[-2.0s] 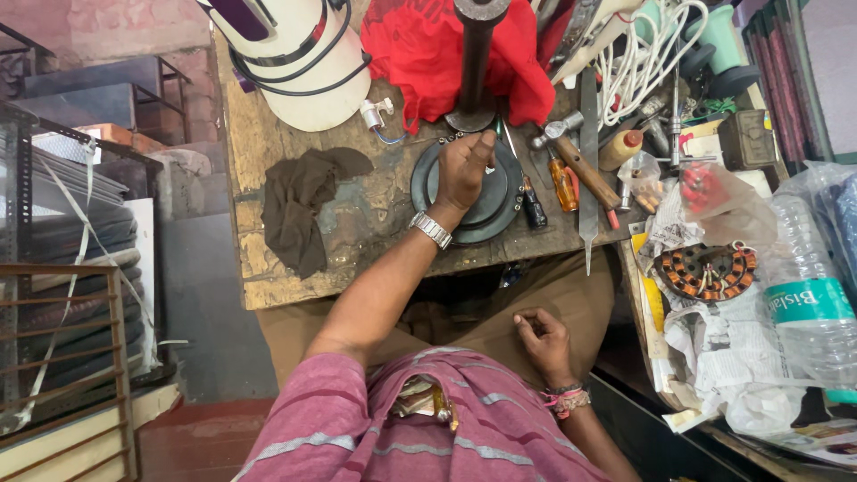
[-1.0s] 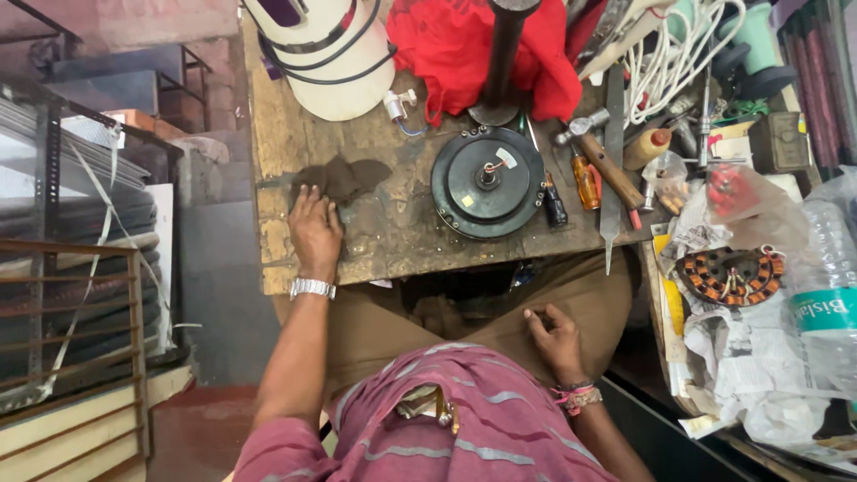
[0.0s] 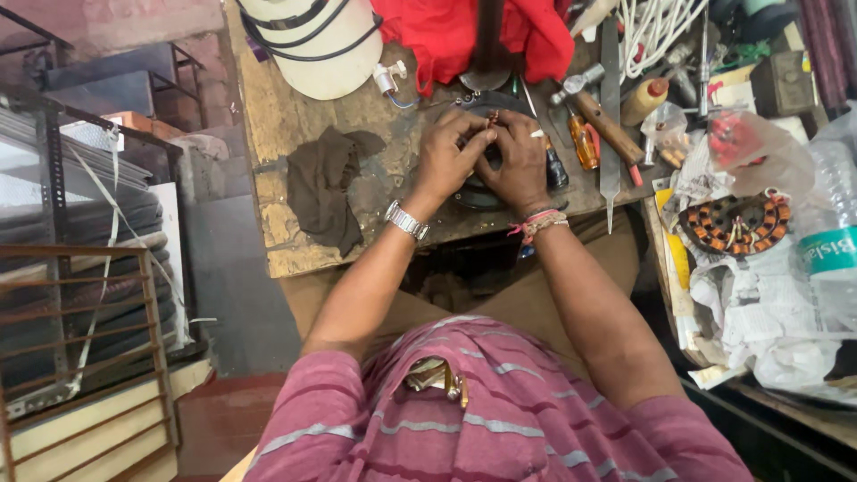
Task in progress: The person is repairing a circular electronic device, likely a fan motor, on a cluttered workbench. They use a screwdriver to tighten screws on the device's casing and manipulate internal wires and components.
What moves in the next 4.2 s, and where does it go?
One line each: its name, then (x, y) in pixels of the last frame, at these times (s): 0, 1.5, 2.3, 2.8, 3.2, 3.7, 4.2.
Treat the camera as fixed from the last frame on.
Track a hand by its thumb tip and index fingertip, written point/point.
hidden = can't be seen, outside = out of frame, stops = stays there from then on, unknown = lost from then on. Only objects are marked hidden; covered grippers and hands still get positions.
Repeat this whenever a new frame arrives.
left hand: (488, 134)/(484, 126) (486, 142)/(488, 128) (476, 149)/(473, 142) (454, 159)/(450, 158) (452, 155)/(453, 152) (460, 176)/(458, 178) (475, 167)/(467, 137)

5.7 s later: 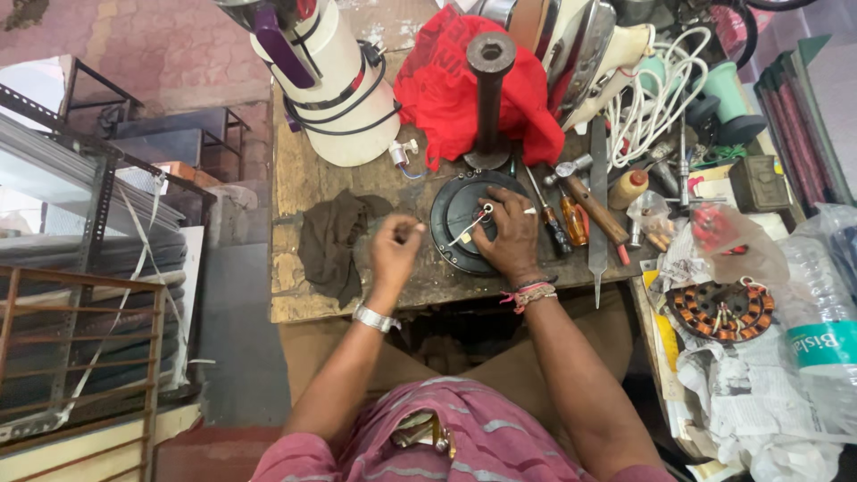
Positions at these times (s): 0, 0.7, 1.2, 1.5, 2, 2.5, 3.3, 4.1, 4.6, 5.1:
left hand: (424, 227)/(416, 224) (476, 220)/(474, 214) (449, 229)/(443, 233) (442, 227)/(444, 228) (439, 225)/(441, 234) (438, 238)/(426, 212) (436, 226)/(438, 232) (457, 253)/(459, 257) (453, 240)/(456, 247) (446, 242)/(448, 244)

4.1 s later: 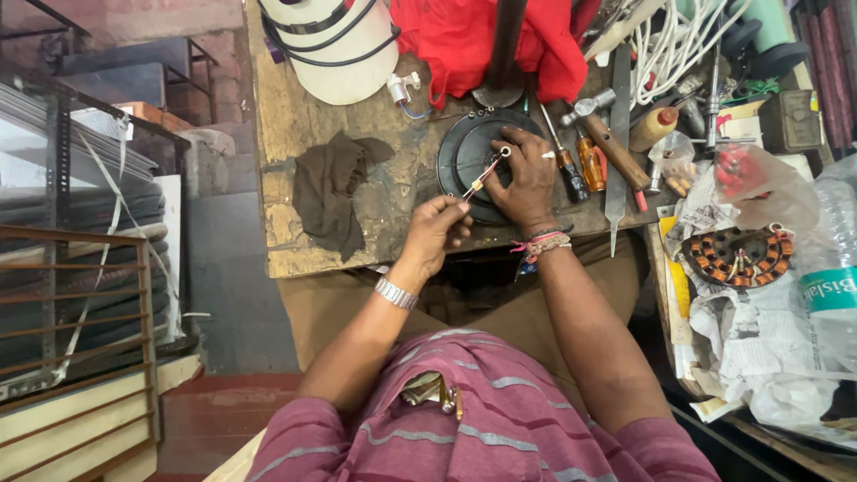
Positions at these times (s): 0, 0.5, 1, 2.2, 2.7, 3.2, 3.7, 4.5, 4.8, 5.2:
brown cloth rag: (329, 189) (329, 189) (329, 189) (329, 189) (329, 189) (335, 170) (367, 119) (369, 125) (366, 127) (361, 137)
white capacitor with plastic holder: (400, 88) (400, 88) (400, 88) (400, 88) (408, 101) (415, 117) stops
left hand: (462, 205)/(463, 209) (457, 191)/(460, 198) (450, 193)/(451, 195) (411, 142)/(395, 118) (415, 118)/(394, 81) (349, 168)/(345, 146) (411, 116)/(405, 89) (415, 113)/(406, 91) (418, 122)/(411, 90) (419, 123)/(403, 107)
right hand: (486, 171)/(495, 144) (487, 172)/(494, 145) (485, 173)/(494, 146) (555, 171)/(560, 165) (550, 173)/(556, 171) stops

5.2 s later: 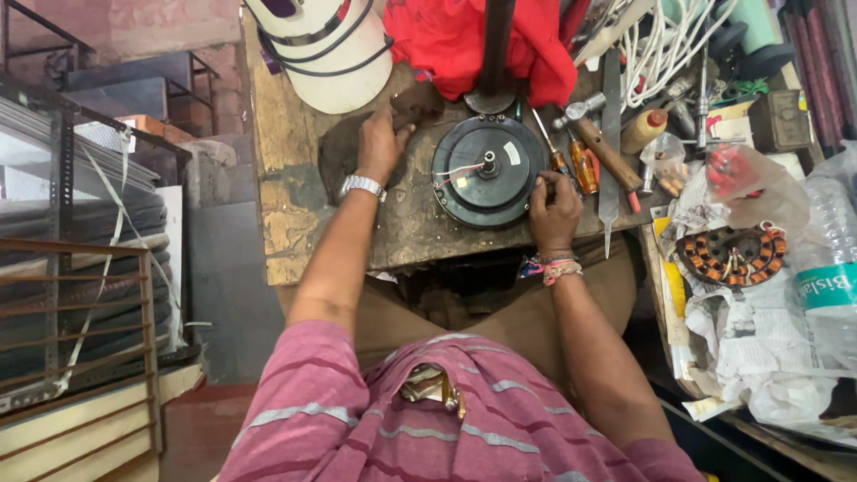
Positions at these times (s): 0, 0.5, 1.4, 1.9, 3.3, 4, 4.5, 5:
brown cloth rag: (354, 142) (319, 147) (319, 173) stops
white capacitor with plastic holder: (403, 122) (403, 122) (414, 120) (431, 132) (505, 166) (474, 176) (474, 173) (474, 169)
left hand: (412, 128)/(397, 112) (335, 139)/(289, 120) (397, 115)/(424, 114) (419, 120)/(428, 111) (483, 162)/(482, 148) (478, 201)/(462, 153) (479, 195)/(473, 151) (480, 193)/(475, 145)
right hand: (540, 181)/(543, 177) (541, 179)/(544, 177) (540, 179)/(544, 177) (541, 180)/(545, 177) (528, 176)/(531, 154) (495, 181)/(495, 161) (490, 175)/(489, 152) (485, 173)/(489, 148)

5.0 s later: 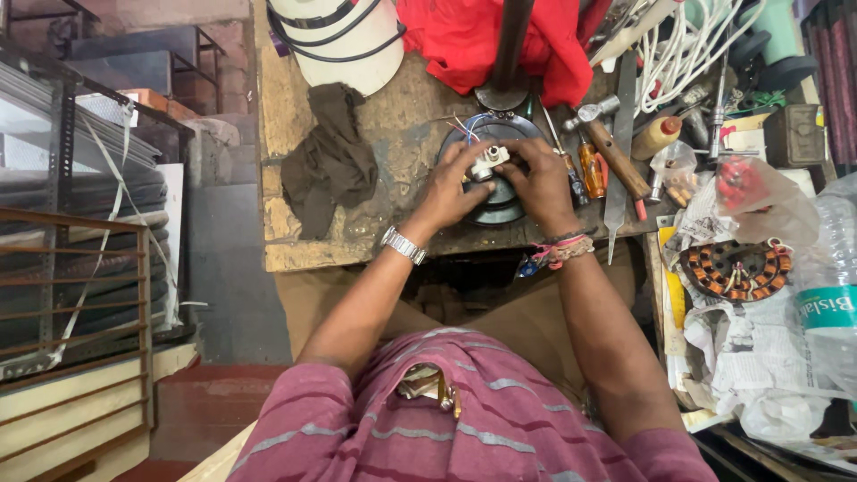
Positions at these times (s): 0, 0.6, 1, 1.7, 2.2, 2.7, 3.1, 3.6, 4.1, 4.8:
brown cloth rag: (328, 159) (328, 159) (328, 159) (328, 159) (328, 159) (328, 159) (328, 159) (328, 159) (328, 159) (350, 151)
left hand: (491, 188)/(490, 139) (478, 116)/(479, 98) (489, 114)/(486, 109) (490, 109)/(484, 108) (495, 113)/(490, 100) (493, 112)/(489, 106) (491, 114)/(486, 110) (486, 115)/(487, 107) (487, 115)/(482, 104) (348, 188)/(347, 170)
right hand: (497, 169)/(503, 143) (524, 152)/(531, 135) (502, 129)/(509, 107) (516, 97)/(522, 118) (500, 116)/(505, 113) (526, 97)/(519, 120) (504, 120)/(506, 108) (494, 116)/(496, 107) (570, 77)/(545, 91) (442, 262)/(439, 236)

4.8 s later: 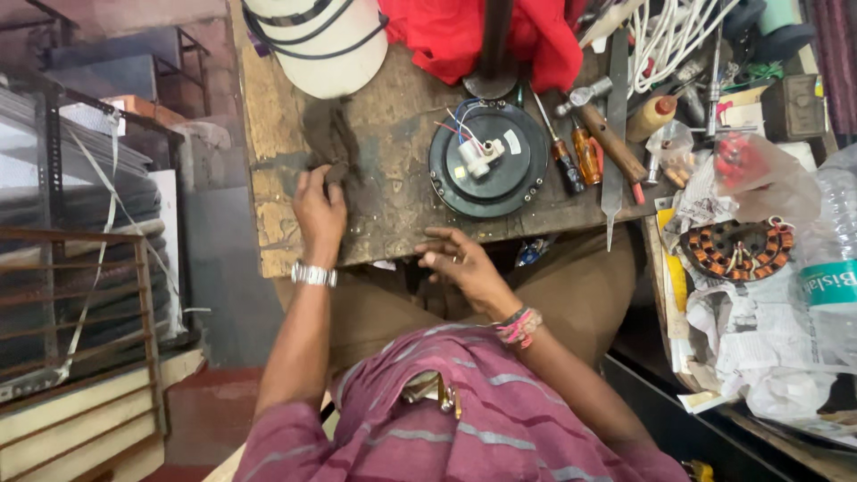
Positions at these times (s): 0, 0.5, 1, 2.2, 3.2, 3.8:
brown cloth rag: (331, 145) (398, 218) (298, 143) (309, 145) stops
left hand: (334, 183)/(331, 165) (392, 212)/(390, 193) (312, 149)/(297, 147) (380, 195)/(385, 180) (420, 172)/(414, 156) (451, 184)/(414, 145)
right hand: (432, 253)/(428, 226) (403, 213)/(394, 212) (434, 245)/(446, 243) (562, 235)/(555, 217) (539, 171)/(540, 156) (536, 176)/(541, 166)

